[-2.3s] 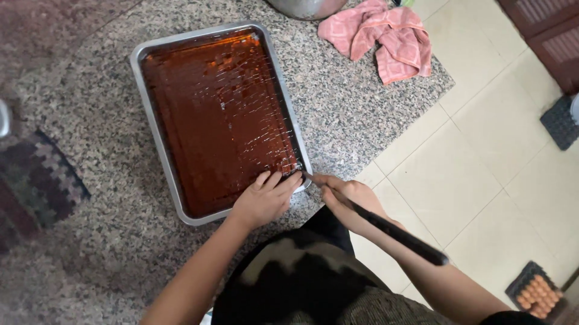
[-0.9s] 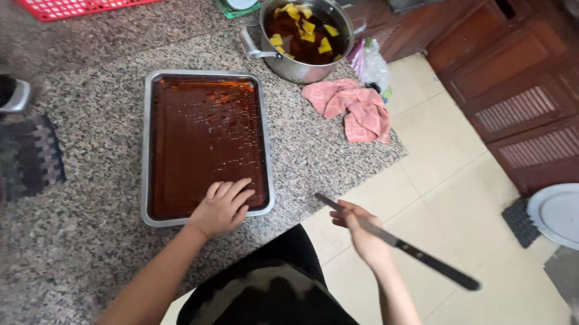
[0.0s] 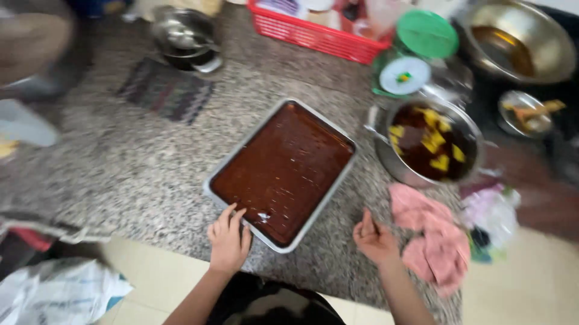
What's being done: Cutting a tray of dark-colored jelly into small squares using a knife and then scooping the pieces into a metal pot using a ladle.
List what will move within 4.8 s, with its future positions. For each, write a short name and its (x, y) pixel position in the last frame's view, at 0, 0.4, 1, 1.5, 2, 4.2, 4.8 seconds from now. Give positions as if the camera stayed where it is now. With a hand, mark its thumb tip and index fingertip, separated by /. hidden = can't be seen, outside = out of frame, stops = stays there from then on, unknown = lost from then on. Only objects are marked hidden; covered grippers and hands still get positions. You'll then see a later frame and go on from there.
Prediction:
long black-handled knife: (385, 243) (381, 205) stops
dark patterned cloth: (166, 90) (166, 90) (162, 76) (156, 93) (118, 152) hidden hidden
small metal pot: (185, 39) (185, 39) (185, 39) (185, 39) (185, 39) (194, 50) (308, 173)
left hand: (247, 229)/(243, 210) (209, 202)/(195, 181) (198, 121)/(190, 103) (185, 129)/(176, 135) (138, 177)/(120, 173) unknown
right hand: (375, 218)/(368, 210) (396, 207)/(383, 193) (350, 243)/(348, 230) (340, 221)/(337, 213) (349, 219)/(345, 214) (237, 108)/(234, 91) (315, 230)/(320, 218)

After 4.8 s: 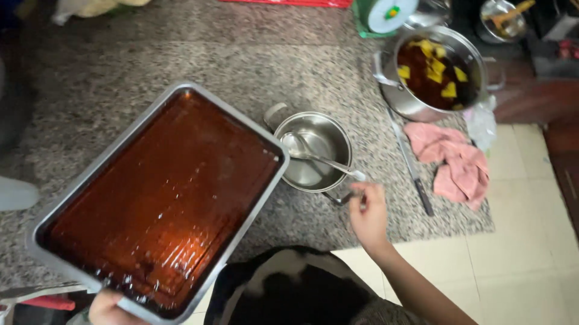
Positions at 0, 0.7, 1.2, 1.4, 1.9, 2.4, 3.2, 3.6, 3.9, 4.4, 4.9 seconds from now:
metal tray of dark jelly: hidden (211, 159) (220, 149) (220, 144) (225, 138) (232, 138) (224, 129) (220, 132) (223, 133) (227, 134) (231, 138)
metal ladle: (315, 157) (359, 166) (314, 154) (306, 157) (328, 160) (315, 164) (332, 160) (313, 129) (318, 153) (298, 176) (348, 171)
right hand: (352, 197)/(351, 183) (382, 187)/(377, 183) (328, 186)/(327, 171) (325, 188)/(321, 173) (340, 195)/(340, 180) (330, 199)/(327, 186) (347, 199)/(346, 186) (319, 157)/(313, 150) (326, 181)/(321, 176) (312, 209)/(308, 202) (359, 204)/(353, 202)

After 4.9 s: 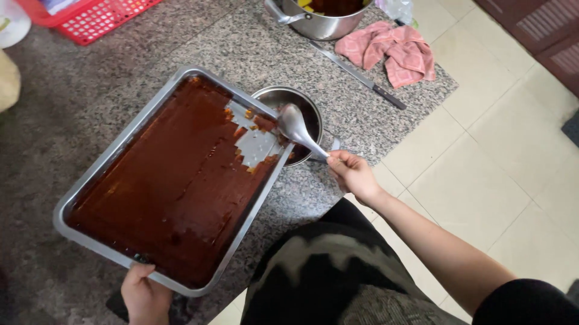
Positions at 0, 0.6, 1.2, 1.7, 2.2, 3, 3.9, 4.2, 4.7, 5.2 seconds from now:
metal tray of dark jelly: (177, 180) (180, 185) (184, 182) (189, 183) (183, 181) (183, 184) (183, 177) (175, 177) (172, 177) (183, 180)
metal ladle: (303, 136) (210, 92) (232, 112) (283, 142) (277, 151) (214, 101) (256, 167) (265, 155) (283, 134) (191, 114)
right hand: (330, 159)/(324, 160) (230, 109)/(234, 122) (253, 134)/(257, 143) (306, 169)/(306, 168) (308, 173)/(302, 164) (233, 123)/(229, 131) (292, 188)/(287, 179) (296, 177)/(289, 168) (305, 161)/(300, 157) (212, 137)/(211, 147)

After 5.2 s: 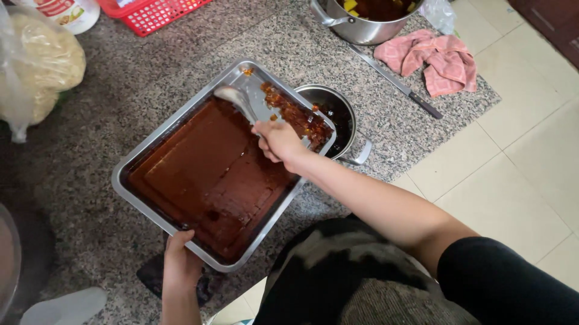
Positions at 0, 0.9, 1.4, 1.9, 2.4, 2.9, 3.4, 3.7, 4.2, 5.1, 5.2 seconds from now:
metal ladle: (242, 103) (284, 174) (313, 149) (300, 152) (332, 134) (313, 138) (284, 141) (275, 136) (329, 123) (335, 141) (326, 147)
left hand: (190, 231)/(190, 208) (187, 230)/(186, 209) (185, 228)/(185, 210) (186, 230)/(184, 209) (187, 229)/(184, 209) (188, 227)/(186, 208) (190, 231)/(187, 211) (189, 232)/(186, 212) (189, 229)/(186, 215) (190, 217)/(186, 202) (188, 218)/(184, 199)
right hand: (258, 125)/(255, 135) (325, 190)/(321, 182) (347, 173)/(344, 165) (337, 173)/(332, 166) (357, 163)/(353, 156) (340, 162)/(337, 156) (316, 159)/(312, 153) (300, 155)/(297, 148) (346, 152)/(342, 146) (354, 166)/(347, 164) (348, 174)/(341, 169)

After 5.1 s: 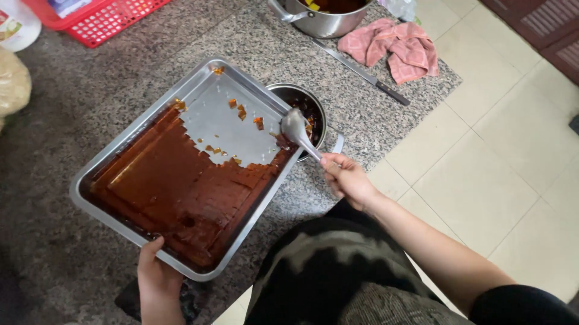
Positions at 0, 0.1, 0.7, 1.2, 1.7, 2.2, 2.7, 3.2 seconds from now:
metal tray of dark jelly: (192, 169) (190, 167) (177, 168) (185, 168) stops
metal ladle: (302, 139) (294, 146) (298, 136) (250, 162) (247, 196) (288, 148) (312, 120) (220, 110)
left hand: (160, 235)/(156, 220) (157, 238)/(153, 217) (142, 245)/(140, 218) (146, 243)/(144, 219) (146, 244)/(146, 218) (152, 249)/(146, 220) (153, 251)/(149, 221) (153, 252)/(150, 224)
right hand: (324, 162)/(317, 161) (319, 170)/(312, 166) (328, 155)/(323, 150) (285, 173)/(278, 178) (284, 196)/(279, 195) (321, 157)/(318, 154) (337, 141)/(336, 138) (246, 116)/(242, 122)

